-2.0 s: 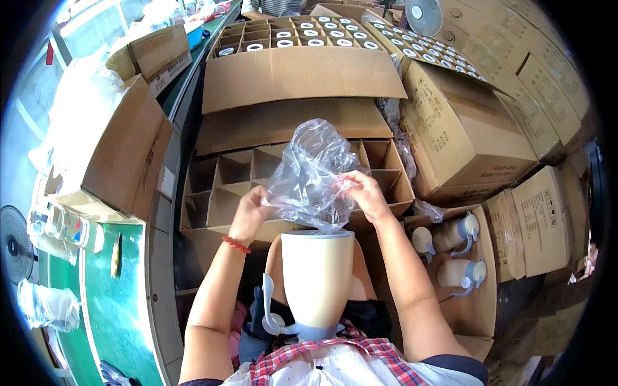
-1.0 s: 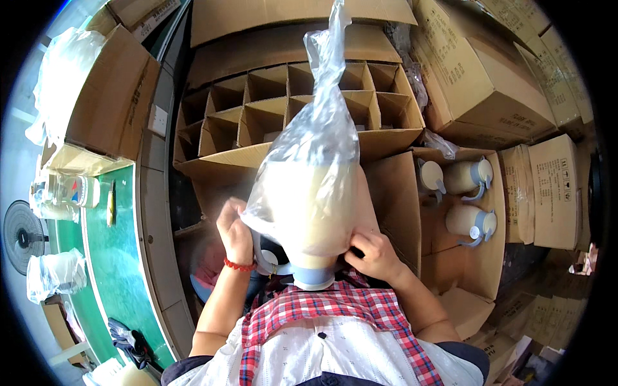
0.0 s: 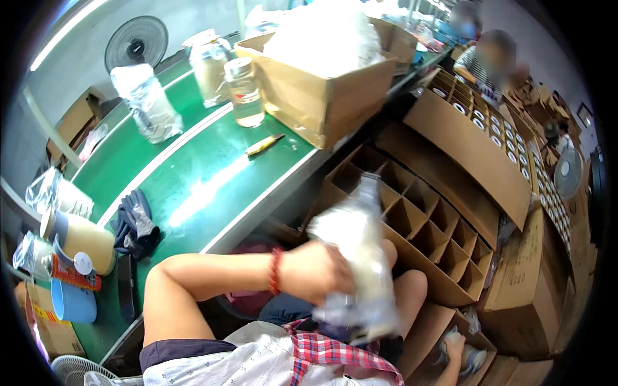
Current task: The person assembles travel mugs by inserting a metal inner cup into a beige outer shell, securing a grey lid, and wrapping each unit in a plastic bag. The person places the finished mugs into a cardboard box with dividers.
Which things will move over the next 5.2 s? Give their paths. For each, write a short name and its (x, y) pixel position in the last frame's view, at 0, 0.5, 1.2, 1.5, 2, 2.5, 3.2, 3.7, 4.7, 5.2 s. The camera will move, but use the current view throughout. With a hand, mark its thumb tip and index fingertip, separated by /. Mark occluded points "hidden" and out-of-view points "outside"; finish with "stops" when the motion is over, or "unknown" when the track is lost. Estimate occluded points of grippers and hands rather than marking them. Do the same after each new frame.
beige jug with grey handle: (355, 261) (104, 147) (122, 128) stops
clear plastic bag: (355, 256) (104, 150) (122, 128) stops
beige jug with grey handle: (448, 345) (453, 359) (401, 279) (366, 285) (407, 295) (409, 290) (406, 292) (387, 298) (395, 291) (395, 291)
round grey screw lid: hidden hidden (411, 230) (378, 246) (421, 269) (422, 264) (426, 267) (430, 264) (430, 205) (433, 209)
left hand: (323, 288)/(331, 283) (72, 156)/(70, 155) (147, 102)/(145, 94) (365, 212)/(372, 213) (402, 233)/(407, 242) (416, 233)/(416, 251) (408, 229)/(418, 248) (438, 271)/(460, 242) (420, 195)/(418, 192) (426, 196)/(423, 190)
right hand: (444, 342)/(461, 333) (469, 357)/(485, 343) (369, 336)/(407, 329) (389, 329)/(408, 318) (436, 267)/(428, 276) (447, 263)/(430, 251) (451, 269)/(438, 254) (433, 234)/(413, 233) (430, 218)/(457, 186) (428, 217)/(455, 192)

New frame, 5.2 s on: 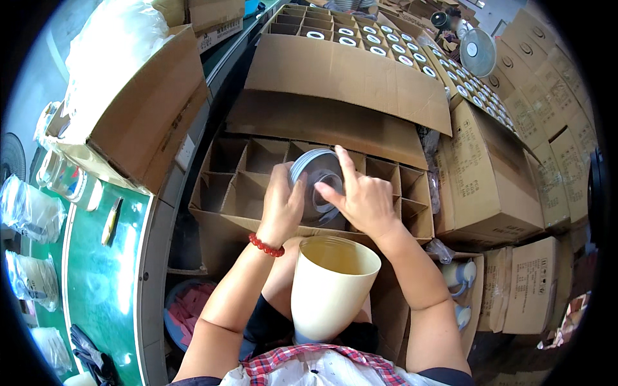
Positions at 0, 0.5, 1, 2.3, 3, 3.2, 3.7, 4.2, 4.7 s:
round grey screw lid: (321, 185) (279, 129) (229, 91) (245, 163) (263, 167) (260, 186) (244, 205) (246, 205) (280, 187)
shiny silver inner liner: hidden hidden hidden (321, 163) (350, 205) (350, 224) (341, 250) (333, 262) (339, 258)
left hand: (302, 174)/(296, 166) (258, 134)/(267, 131) (228, 94)/(241, 96) (276, 160)/(296, 150) (292, 175)/(323, 174) (293, 197)/(319, 194) (271, 214)/(307, 208) (276, 217)/(307, 210) (264, 194)/(273, 186)
right hand: (319, 199)/(341, 148) (334, 173)/(336, 165) (287, 121)/(288, 112) (341, 204)/(332, 196) (372, 180)/(355, 169) (370, 218)/(354, 187) (363, 274)/(340, 243) (340, 285)/(337, 257) (344, 214)/(336, 187)

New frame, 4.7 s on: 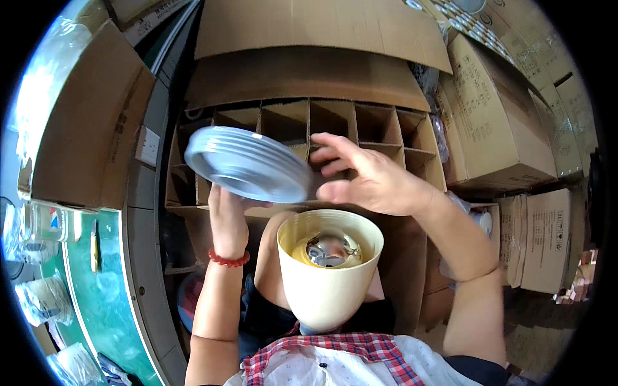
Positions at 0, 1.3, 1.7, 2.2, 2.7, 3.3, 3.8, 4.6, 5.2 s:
beige jug with grey handle: (328, 275) (322, 296) (331, 294) (333, 295) (323, 298) (320, 294) (331, 294) (313, 296) (317, 296)
round grey screw lid: (248, 165) (326, 255) (348, 250) (357, 255) (330, 252) (329, 252) (353, 247) (318, 258) (326, 261)
left hand: (230, 179)/(241, 165) (278, 231)/(294, 249) (329, 276)/(345, 260) (347, 274)/(351, 261) (273, 245)/(298, 253) (293, 260)/(308, 260) (353, 279)/(356, 268) (274, 254)/(292, 263) (289, 274)/(304, 277)
right hand: (323, 196)/(314, 154) (357, 288)/(350, 271) (340, 195)/(301, 218) (353, 173)/(311, 205) (395, 242)/(362, 228) (361, 222)/(333, 226) (340, 194)/(306, 217) (365, 248)/(345, 231) (366, 240)/(338, 230)

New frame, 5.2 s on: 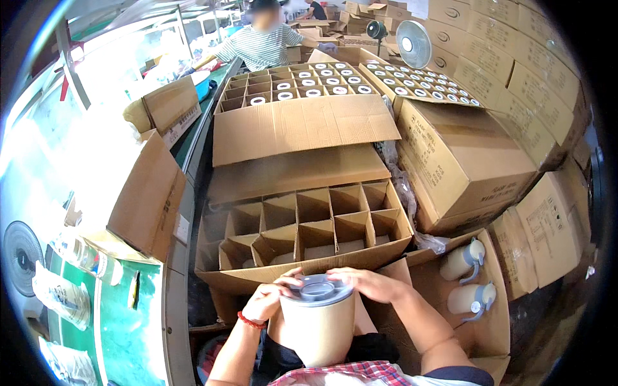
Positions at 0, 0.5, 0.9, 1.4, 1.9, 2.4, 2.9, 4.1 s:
beige jug with grey handle: (319, 328) (339, 327) (325, 327) (326, 329) (339, 322) (328, 336) (344, 320) (319, 360)
round grey screw lid: (317, 289) (338, 282) (325, 288) (326, 293) (333, 283) (329, 304) (334, 286) (331, 332)
left hand: (288, 294)/(300, 298) (355, 295)/(355, 290) (291, 292)/(304, 298) (310, 310)/(318, 307) (341, 298)/(341, 288) (292, 320)/(306, 317) (341, 308)/(345, 297) (295, 296)/(295, 321)
right hand: (344, 272)/(328, 274) (333, 252)/(307, 268) (345, 261)/(327, 270) (334, 265)/(315, 275) (329, 251)/(297, 269) (332, 272)/(318, 281) (321, 263)/(291, 277) (346, 336)/(331, 321)

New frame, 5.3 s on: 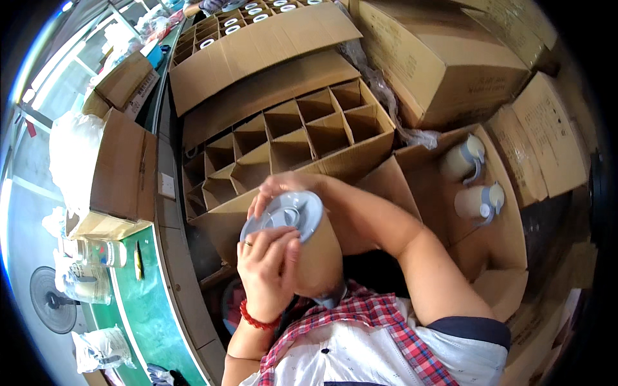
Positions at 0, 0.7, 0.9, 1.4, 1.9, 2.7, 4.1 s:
beige jug with grey handle: (314, 259) (308, 214) (299, 224) (300, 249) (314, 252) (304, 245) (305, 242)
round grey screw lid: (283, 222) (304, 206) (294, 216) (283, 217) (285, 212) (285, 218) (297, 197)
clear printed plastic bag: (418, 138) (418, 138) (418, 138) (418, 138) (418, 138) (418, 138) (412, 125)
left hand: (296, 244)/(294, 235) (323, 241)/(321, 222) (287, 254)/(295, 237) (256, 251)/(271, 244) (299, 237)/(295, 225) (277, 260)/(283, 244) (258, 178)/(266, 198)
right hand: (261, 190)/(252, 217) (303, 181)/(274, 205) (300, 189)/(277, 203) (284, 174)/(269, 199) (262, 171)/(253, 206) (284, 174)/(272, 197) (428, 138)/(430, 141)

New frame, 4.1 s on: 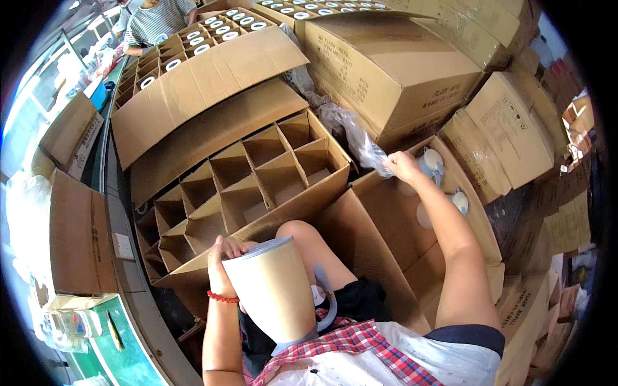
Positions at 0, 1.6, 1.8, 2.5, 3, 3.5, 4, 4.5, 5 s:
beige jug with grey handle: (275, 294) (278, 298) (282, 297) (284, 305) (288, 304) (276, 288) (253, 297) (238, 314) hidden
clear printed plastic bag: (367, 150) (264, 247) (267, 245) (261, 238) (261, 245) (269, 277) (259, 301) (244, 318) hidden
left hand: (215, 236)/(227, 255) (247, 331)/(246, 313) (281, 323)/(297, 301) (314, 283)/(316, 275) (306, 262)/(319, 238) (324, 336)/(333, 317) (285, 359)/(275, 347) (262, 352)/(254, 341) unknown
right hand: (386, 161)/(387, 164) (331, 270)/(328, 273) (338, 306)/(342, 305) (306, 265)/(304, 245) (295, 245)/(296, 237) (377, 357)/(367, 356) (451, 206)/(461, 196) (441, 188)/(449, 171) (458, 188)/(465, 162)

